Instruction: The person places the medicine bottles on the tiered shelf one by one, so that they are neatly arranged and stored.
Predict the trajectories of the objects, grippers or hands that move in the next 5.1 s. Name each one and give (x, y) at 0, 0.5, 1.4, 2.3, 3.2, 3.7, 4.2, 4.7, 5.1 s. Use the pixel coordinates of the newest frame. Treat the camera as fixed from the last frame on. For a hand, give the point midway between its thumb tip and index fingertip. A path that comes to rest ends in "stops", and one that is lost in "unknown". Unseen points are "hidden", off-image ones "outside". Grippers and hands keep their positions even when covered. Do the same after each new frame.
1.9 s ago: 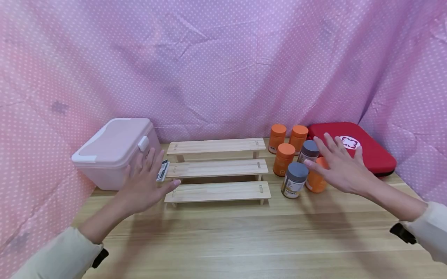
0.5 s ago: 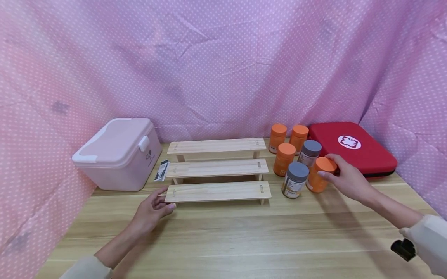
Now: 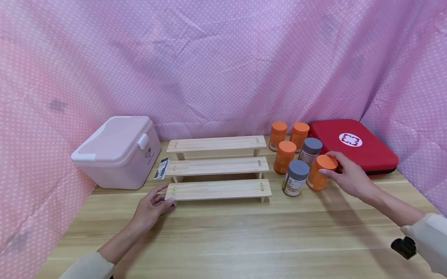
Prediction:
orange medicine bottle: (321, 172) (325, 170) (282, 116) (200, 118) (195, 130) stops
right hand: (322, 163) (329, 160) (283, 105) (193, 108) (186, 120) (206, 115) (272, 135) (303, 151) (297, 165)

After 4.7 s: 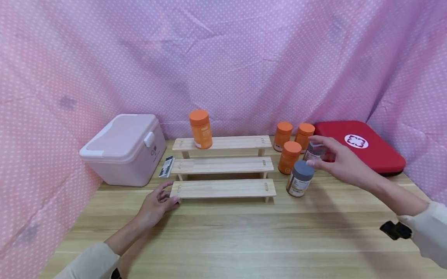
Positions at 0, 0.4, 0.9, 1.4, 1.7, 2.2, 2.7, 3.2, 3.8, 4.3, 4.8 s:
gray-capped medicine bottle: (300, 179) (300, 179) (300, 177) (300, 178) (300, 180) (303, 166) (282, 139) (254, 124) (244, 127) stops
right hand: (309, 152) (303, 166) (299, 169) (299, 169) (301, 171) (305, 157) (284, 130) (250, 115) (239, 117) (239, 116) (263, 108)

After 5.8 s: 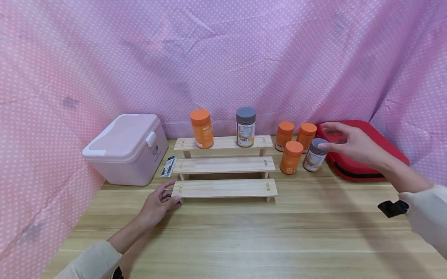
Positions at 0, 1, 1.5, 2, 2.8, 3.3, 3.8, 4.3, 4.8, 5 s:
gray-capped medicine bottle: (316, 156) (315, 155) (318, 156) (323, 160) (267, 149) (224, 147) (206, 148) (203, 153) stops
right hand: (321, 136) (318, 145) (322, 147) (328, 151) (271, 139) (221, 138) (200, 141) (194, 147) stops

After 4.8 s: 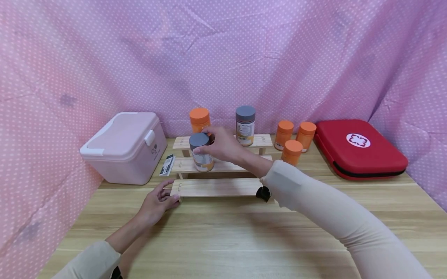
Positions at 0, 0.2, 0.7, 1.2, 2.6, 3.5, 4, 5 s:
orange medicine bottle: (292, 153) (292, 153) (292, 153) (292, 153) (291, 157) (298, 153) (288, 151) (250, 152)
right hand: (193, 144) (195, 145) (233, 145) (296, 140) (291, 146) (301, 141) (291, 139) (247, 143)

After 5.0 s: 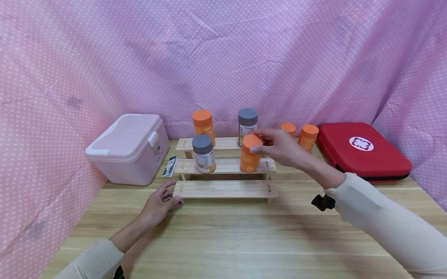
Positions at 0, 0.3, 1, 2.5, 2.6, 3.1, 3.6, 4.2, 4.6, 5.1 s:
orange medicine bottle: (308, 138) (308, 138) (308, 138) (308, 138) (308, 138) (306, 139) (306, 139) (308, 137) (315, 136) (311, 150)
right hand: (249, 144) (246, 144) (246, 143) (322, 120) (320, 120) (310, 127) (308, 129) (309, 128) (316, 126) (314, 142)

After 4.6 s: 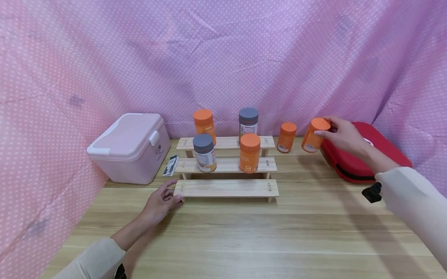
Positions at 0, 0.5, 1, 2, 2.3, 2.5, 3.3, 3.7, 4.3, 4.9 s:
orange medicine bottle: (316, 136) (312, 149) (283, 165) (208, 179) stops
right hand: (317, 126) (314, 141) (284, 157) (200, 174) (198, 174) (199, 175) (201, 174) (228, 177) (277, 167) (291, 132)

